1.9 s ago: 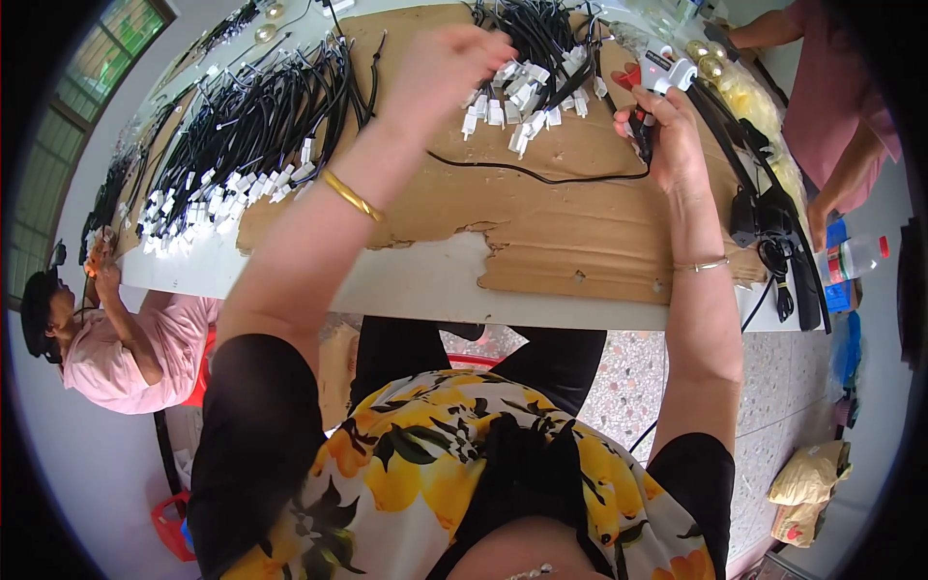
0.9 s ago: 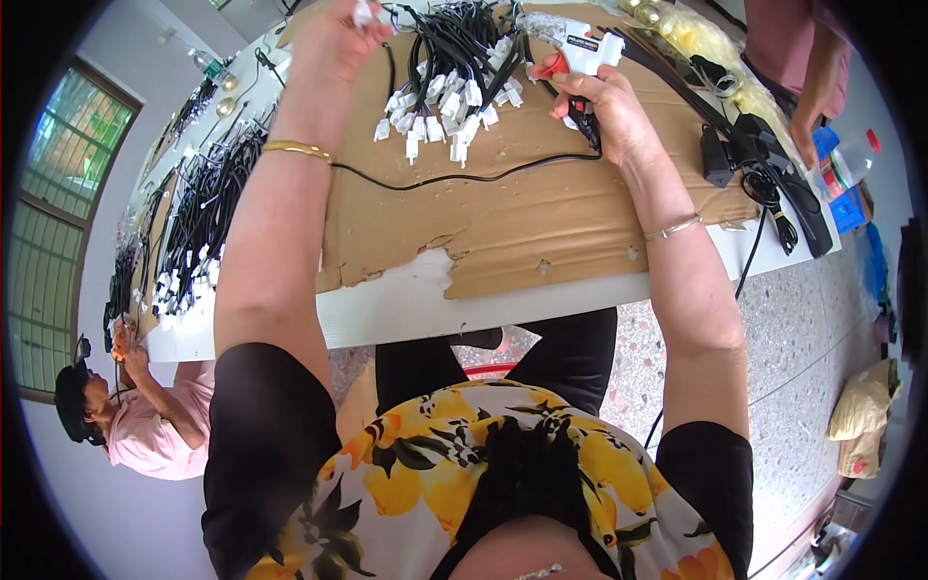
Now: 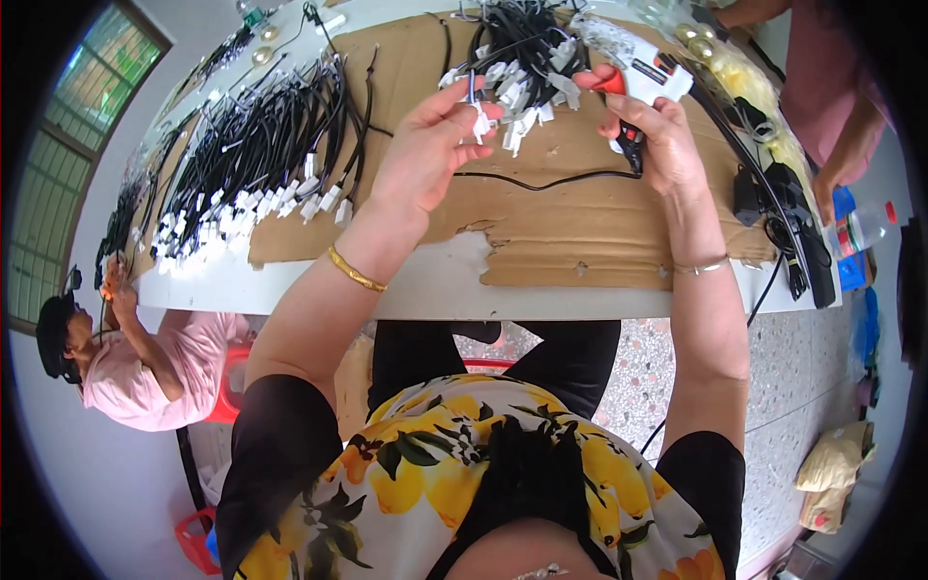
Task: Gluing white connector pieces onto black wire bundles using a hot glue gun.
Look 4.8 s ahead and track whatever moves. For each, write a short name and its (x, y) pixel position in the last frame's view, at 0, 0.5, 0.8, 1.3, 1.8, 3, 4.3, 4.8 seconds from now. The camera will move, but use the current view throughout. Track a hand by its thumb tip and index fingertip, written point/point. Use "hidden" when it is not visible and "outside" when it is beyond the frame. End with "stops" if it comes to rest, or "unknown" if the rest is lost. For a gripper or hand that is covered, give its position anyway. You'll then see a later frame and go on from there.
white hot glue gun: (638, 75) (605, 101) (583, 130) (577, 136) stops
left hand: (473, 108)/(481, 87) (476, 133)/(476, 110) (475, 135)/(467, 116) (465, 132)/(460, 114) (454, 127)/(463, 107) (465, 131)/(464, 112) (465, 131)/(454, 107) (466, 133)/(450, 109)
right hand: (618, 97)/(602, 78) (586, 134)/(569, 117) (570, 168)/(560, 148) (563, 170)/(555, 151) (561, 170)/(554, 154) (558, 179)/(559, 165) stops

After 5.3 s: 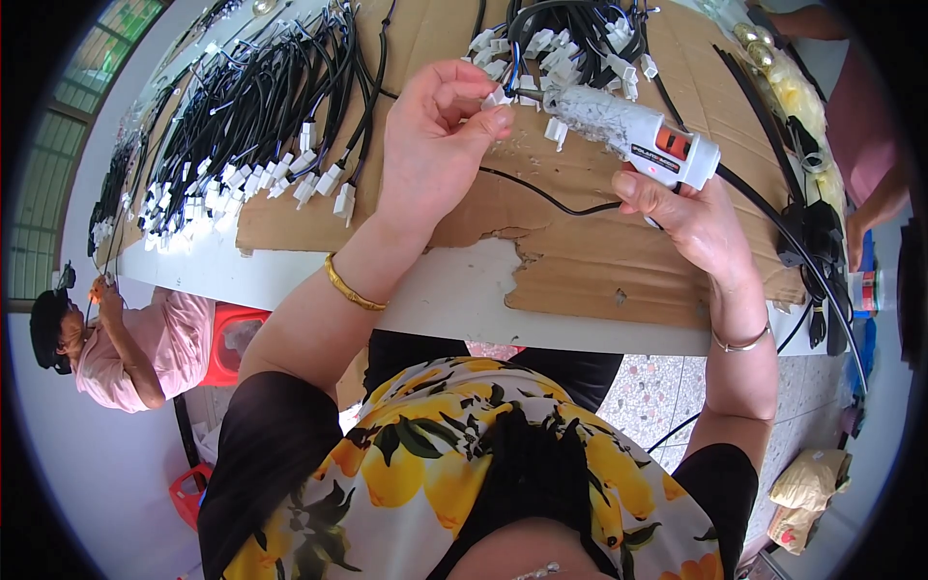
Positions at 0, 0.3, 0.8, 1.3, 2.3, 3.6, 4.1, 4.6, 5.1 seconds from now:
black cable with white connector: (528, 13) (532, 12) (534, 11) (531, 13) (536, 20) (553, 24) (558, 29) (559, 33) (559, 39)
left hand: (504, 111)/(484, 80) (506, 113)/(487, 82) (504, 114)/(480, 84) (505, 118)/(480, 83) (505, 116)/(477, 84) (491, 103)/(481, 86) (494, 111)/(493, 105) (493, 114)/(485, 93) (491, 115)/(488, 94)

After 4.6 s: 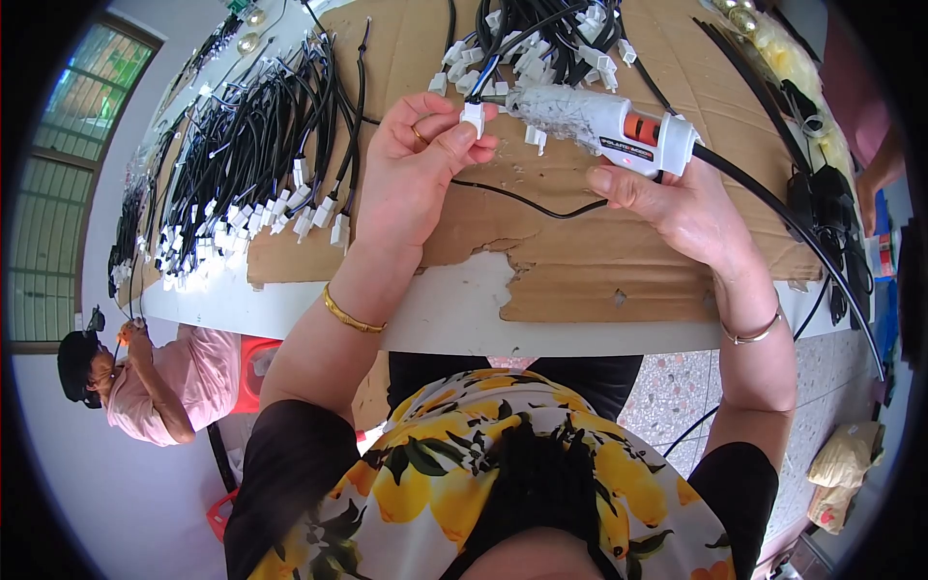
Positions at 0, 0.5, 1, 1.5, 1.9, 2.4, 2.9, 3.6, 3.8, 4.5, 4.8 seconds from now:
white hot glue gun: (610, 128) (612, 126) (617, 123) (618, 118) (617, 120) (625, 116) (621, 118) (614, 125) stops
right hand: (591, 180)/(595, 160) (595, 179)/(596, 152) (602, 178)/(602, 155) (604, 173)/(600, 146) (605, 173)/(600, 146) (613, 161)/(606, 150) (609, 171)/(607, 154) (604, 178)/(601, 159) stops

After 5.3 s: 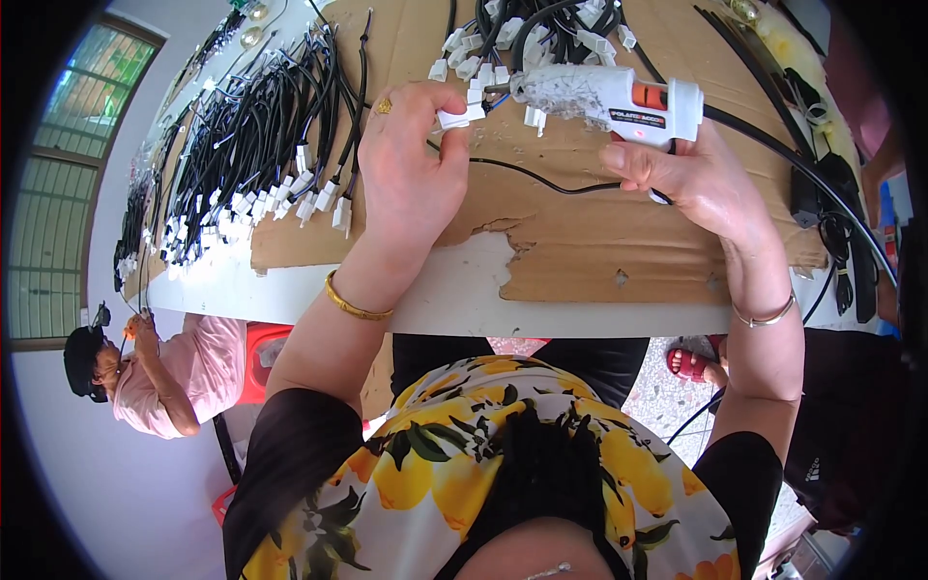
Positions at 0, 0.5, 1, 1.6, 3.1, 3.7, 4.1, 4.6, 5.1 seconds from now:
white hot glue gun: (618, 103) (607, 111) (613, 105) (616, 100) (623, 100) (624, 97) (619, 100) (621, 96) (664, 60)
black cable with white connector: (528, 23) (521, 24) (522, 24) (528, 24) (528, 30) (526, 20) (531, 21) (530, 22) (515, 45)
left hand: (456, 119)/(449, 107) (455, 119)/(443, 105) (457, 120)/(441, 102) (479, 120)/(458, 100) (467, 114)/(462, 102) (468, 112)/(442, 97) (479, 116)/(448, 100) (477, 114)/(451, 98) (447, 89)/(436, 77)
right hand: (604, 155)/(607, 136) (606, 165)/(608, 150) (601, 161)/(607, 144) (600, 153)/(606, 132) (611, 150)/(615, 144) (612, 149)/(613, 132) (607, 148)/(610, 131) (609, 141)/(611, 124) (651, 90)/(626, 83)

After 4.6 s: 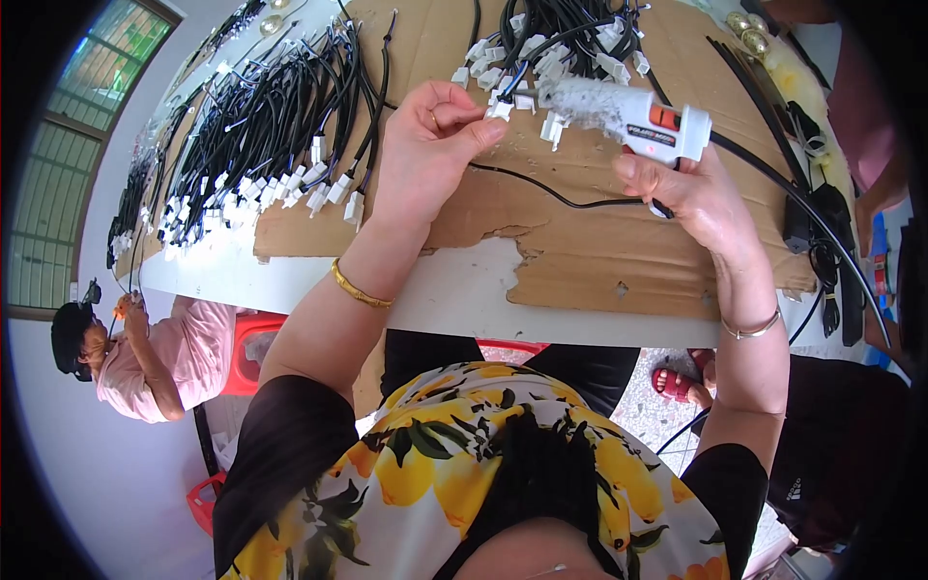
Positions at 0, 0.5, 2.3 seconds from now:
white hot glue gun: (635, 119) (677, 89) (755, 95)
black cable with white connector: (554, 41) (538, 61) (539, 95)
left hand: (497, 123)/(473, 106) (472, 96)/(462, 83) unknown
right hand: (621, 160)/(622, 144) (663, 116)/(640, 107) (736, 80)/(705, 63)

